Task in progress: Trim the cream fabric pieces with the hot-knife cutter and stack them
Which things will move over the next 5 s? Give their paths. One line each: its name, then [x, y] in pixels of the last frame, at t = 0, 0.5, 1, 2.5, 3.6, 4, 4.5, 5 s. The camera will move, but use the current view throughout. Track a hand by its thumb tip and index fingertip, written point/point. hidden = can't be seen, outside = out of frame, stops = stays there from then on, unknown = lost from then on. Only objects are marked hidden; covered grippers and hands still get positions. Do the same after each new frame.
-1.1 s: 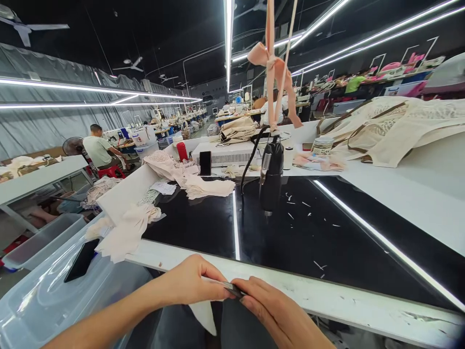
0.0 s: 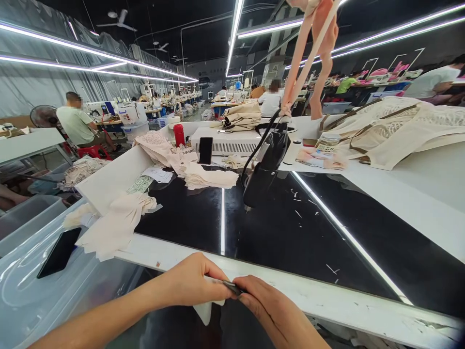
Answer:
teal thread snips: [237, 289] [273, 253] [268, 238] [282, 233] stops
cream fabric piece: [206, 307] [210, 293] [208, 278] [211, 272] [199, 218] [212, 171] [212, 176] [214, 177]
left hand: [233, 293]/[213, 303] [233, 262]/[236, 276] [220, 246]/[228, 257] [209, 247]/[199, 259] [187, 199]/[187, 208] [192, 154]/[194, 156] [191, 175]/[196, 176] [189, 165]/[197, 166]
right hand: [239, 286]/[232, 298] [276, 264]/[266, 250] [263, 255]/[258, 240] [203, 286]/[212, 286] [213, 226]/[218, 231] [224, 166]/[225, 169] [231, 183]/[221, 183] [231, 188]/[219, 182]

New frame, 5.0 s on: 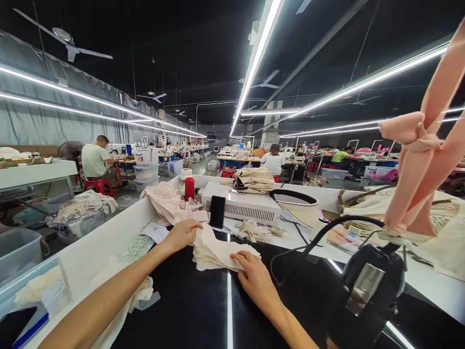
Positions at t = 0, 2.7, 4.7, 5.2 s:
left hand: [196, 229]/[205, 230] [195, 331]/[182, 338] outside outside

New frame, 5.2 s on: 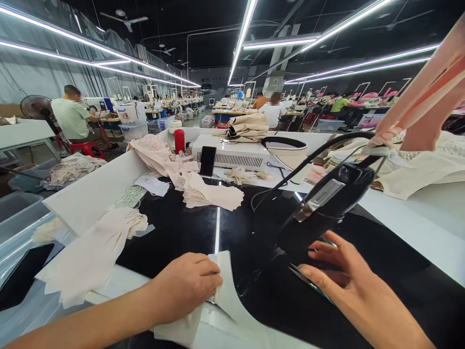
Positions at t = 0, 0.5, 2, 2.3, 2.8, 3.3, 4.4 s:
cream fabric piece: [220, 296] hidden [228, 301] [228, 304] [227, 301] [228, 302] [214, 297]
black hot-knife cutter: [325, 207] [317, 204] [264, 197] stops

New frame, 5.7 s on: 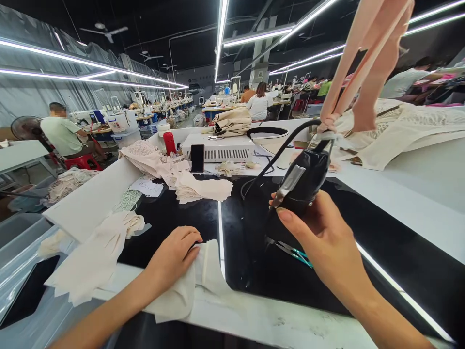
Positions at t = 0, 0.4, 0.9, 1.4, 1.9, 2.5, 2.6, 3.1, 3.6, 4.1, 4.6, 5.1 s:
cream fabric piece: [195, 278] [201, 271] [196, 266] [195, 267] [195, 266] [194, 266] [193, 266] [194, 266] [194, 267] [193, 265] hidden hidden
black hot-knife cutter: [299, 186] [302, 198] [281, 213] [277, 213] [278, 213] [279, 213] [281, 213] [276, 214] [278, 214] [280, 219] [263, 217] [270, 218]
left hand: [194, 246]/[201, 246] [205, 269]/[215, 264] [219, 282]/[227, 276] [233, 289]/[235, 275] [231, 287]/[234, 272] stops
right hand: [277, 206]/[284, 193] [262, 211]/[283, 203] [247, 218]/[263, 213] [246, 218]/[260, 211] [246, 217]/[260, 211] [246, 218]/[261, 213] [247, 218]/[262, 212] [246, 220]/[260, 213] [248, 220]/[261, 213] [249, 225]/[263, 217] [231, 230]/[258, 226] [238, 229]/[260, 223]

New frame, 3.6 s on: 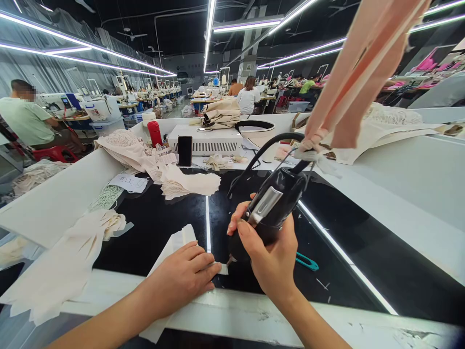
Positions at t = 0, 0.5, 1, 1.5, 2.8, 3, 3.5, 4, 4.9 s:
black hot-knife cutter: [268, 210] [271, 216] [253, 213] [260, 214] [250, 204] [252, 205] [263, 206] [266, 208] [270, 216]
right hand: [237, 216]/[251, 210] [238, 222]/[253, 214] [219, 228]/[247, 223] [227, 226]/[249, 220] [221, 209]/[234, 202] [221, 211]/[235, 202] [228, 211]/[242, 204] [232, 214]/[246, 202] [236, 221]/[252, 205]

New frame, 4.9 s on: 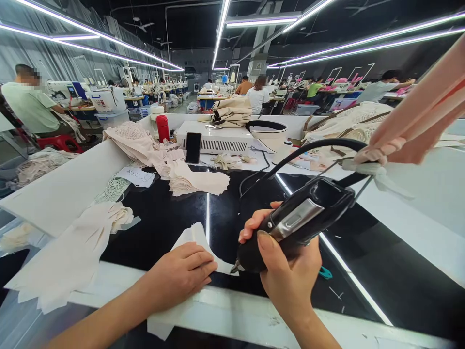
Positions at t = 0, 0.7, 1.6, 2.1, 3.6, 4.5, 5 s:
cream fabric piece: [192, 262] [198, 271] [201, 276] [200, 277] [198, 281] stops
black hot-knife cutter: [294, 222] [298, 198] [277, 197] [271, 198] [272, 203] [267, 206] [264, 209]
left hand: [213, 275]/[218, 266] [199, 267]/[210, 263] [211, 262]/[220, 249] [212, 269]/[221, 250] [208, 266]/[219, 253] [206, 267]/[225, 249] [207, 267]/[226, 247]
right hand: [255, 225]/[273, 208] [262, 200]/[280, 193] [247, 201]/[259, 198] [244, 202]/[255, 199] [239, 207]/[253, 202] [236, 212]/[247, 207] [234, 215]/[243, 209]

